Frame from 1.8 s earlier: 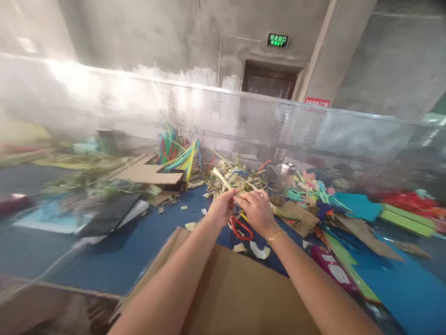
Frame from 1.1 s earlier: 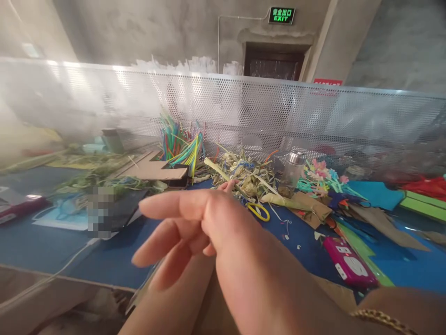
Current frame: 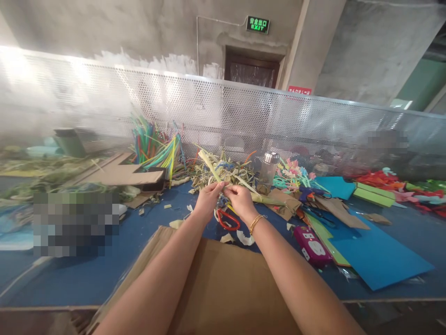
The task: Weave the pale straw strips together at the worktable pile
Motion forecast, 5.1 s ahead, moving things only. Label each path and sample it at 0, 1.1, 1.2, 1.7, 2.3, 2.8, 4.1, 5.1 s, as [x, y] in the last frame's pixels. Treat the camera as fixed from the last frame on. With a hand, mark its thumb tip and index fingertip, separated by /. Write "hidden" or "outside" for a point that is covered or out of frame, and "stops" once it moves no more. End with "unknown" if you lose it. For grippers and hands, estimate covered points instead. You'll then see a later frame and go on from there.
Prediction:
bundle of pale straw strips: [213, 170] [231, 181] [228, 180] [235, 182] [236, 182] [238, 177] [233, 179] [234, 178]
left hand: [226, 182]/[228, 184] [222, 190]/[224, 198] [220, 189]/[222, 196] [223, 191]/[227, 194] [222, 193]/[225, 196] [228, 190]/[230, 191] [214, 189]/[217, 188] [217, 190]/[220, 190]
right hand: [224, 189]/[222, 193] [243, 179]/[240, 181] [241, 180]/[236, 184] [244, 178]/[245, 181] [253, 176]/[246, 176] [255, 179]/[263, 174] [245, 180]/[245, 179] [243, 180]/[246, 177]

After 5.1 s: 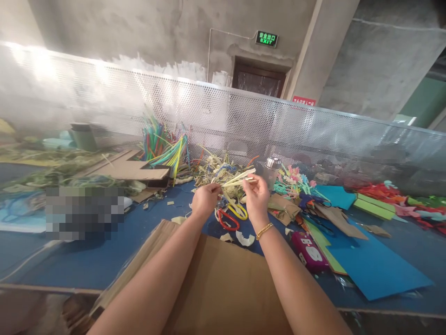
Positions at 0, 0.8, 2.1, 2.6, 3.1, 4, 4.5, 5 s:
bundle of pale straw strips: [236, 180] [238, 182] [240, 178] [228, 179] [205, 175] [212, 175] [229, 172] [220, 171]
left hand: [219, 190]/[222, 190] [223, 193]/[224, 200] [222, 191]/[225, 196] unknown
right hand: [245, 182]/[248, 179] [248, 180]/[251, 186] [238, 185]/[231, 183] [213, 206]/[207, 189] [219, 203]/[216, 203] [226, 197]/[226, 205] [235, 188]/[233, 194] [230, 191]/[228, 198]

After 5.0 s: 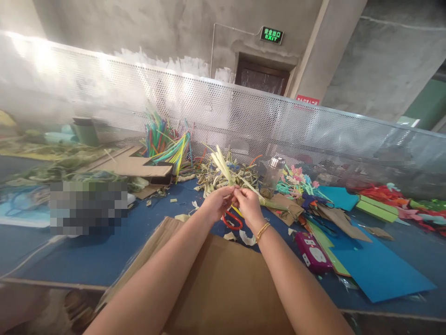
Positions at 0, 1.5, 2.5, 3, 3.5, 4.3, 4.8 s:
bundle of pale straw strips: [224, 169] [185, 158] [219, 160] [229, 158] [226, 159] stops
left hand: [235, 188]/[237, 187] [207, 172]/[208, 174] [224, 182]/[226, 182] [229, 184]/[231, 184] [228, 184]/[231, 184] [223, 184]/[227, 183] [223, 183]/[225, 183]
right hand: [234, 189]/[233, 196] [225, 190]/[227, 192] [226, 177]/[228, 180] [224, 176]/[226, 179] [223, 178]/[227, 182] [235, 167]/[236, 168] [238, 166]/[239, 167]

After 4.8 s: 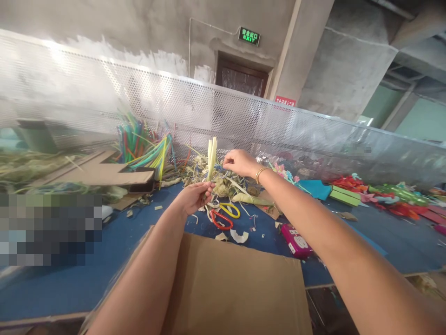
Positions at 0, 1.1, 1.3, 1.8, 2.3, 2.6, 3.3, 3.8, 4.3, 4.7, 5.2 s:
bundle of pale straw strips: [211, 161] [215, 185] [234, 189] [204, 149] [207, 156] [210, 165] [208, 170] [207, 181] [205, 181] [206, 168] [206, 147]
left hand: [211, 185]/[213, 186] [199, 205]/[199, 207] [217, 203]/[214, 210] [209, 178]/[208, 182] [208, 179]/[204, 181] [210, 180]/[211, 181] [207, 182]/[209, 186] [213, 196]/[215, 201] [210, 196]/[212, 201] [190, 194]/[195, 198] [200, 174]/[201, 178]
right hand: [225, 167]/[226, 168] [219, 157]/[220, 155] [208, 157]/[209, 155] [219, 180]/[216, 178] [211, 180]/[215, 186] [216, 179]/[216, 181] [211, 190]/[212, 193] [226, 178]/[225, 177] [211, 179]/[211, 178] [230, 165]/[231, 165] [216, 174]/[215, 173]

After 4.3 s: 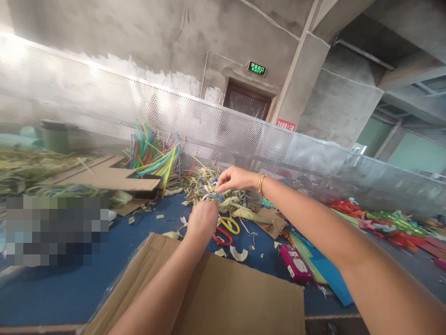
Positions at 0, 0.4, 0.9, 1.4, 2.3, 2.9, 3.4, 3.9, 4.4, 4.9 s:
bundle of pale straw strips: [211, 194] [213, 181] [217, 163] [215, 175] [195, 176] [203, 187] [209, 178] [214, 168] [210, 170] [212, 174]
left hand: [214, 209]/[215, 214] [196, 206]/[200, 210] [209, 187]/[210, 191] [209, 194]/[208, 196] [209, 194]/[207, 196] [210, 201]/[211, 203] [201, 198]/[202, 203] [208, 192]/[209, 188] [208, 192]/[208, 192] [211, 196]/[213, 190]
right hand: [219, 193]/[218, 192] [235, 180]/[236, 180] [220, 188]/[219, 187] [216, 191]/[215, 195] [218, 199]/[219, 206] [218, 188]/[217, 189] [232, 180]/[233, 180] [216, 185]/[211, 186] [210, 191]/[209, 192] [214, 197]/[215, 200]

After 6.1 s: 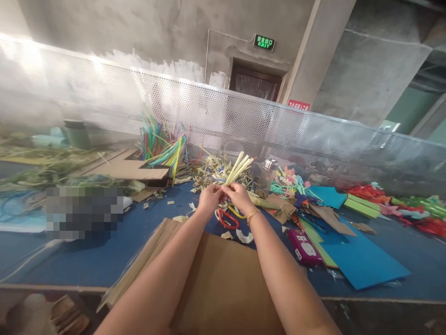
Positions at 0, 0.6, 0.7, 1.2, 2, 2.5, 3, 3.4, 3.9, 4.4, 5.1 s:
bundle of pale straw strips: [236, 171] [221, 169] [221, 170] [217, 171] [225, 174] [233, 180] [231, 185] stops
left hand: [227, 189]/[224, 191] [222, 191]/[220, 189] [222, 190]/[220, 190] [222, 189]/[218, 189] [227, 193]/[221, 190] [225, 196]/[224, 196] [226, 195]/[224, 198] [222, 196]/[219, 195] [230, 198]/[225, 201] [228, 193]/[223, 196] [229, 194]/[222, 196]
right hand: [222, 187]/[223, 191] [224, 190]/[226, 193] [223, 190]/[225, 193] [223, 191]/[226, 193] [227, 188]/[230, 190] [224, 190]/[226, 193] [226, 192]/[228, 197] [224, 196]/[224, 201] [237, 185]/[236, 183] [228, 195]/[224, 193] [230, 194]/[227, 195]

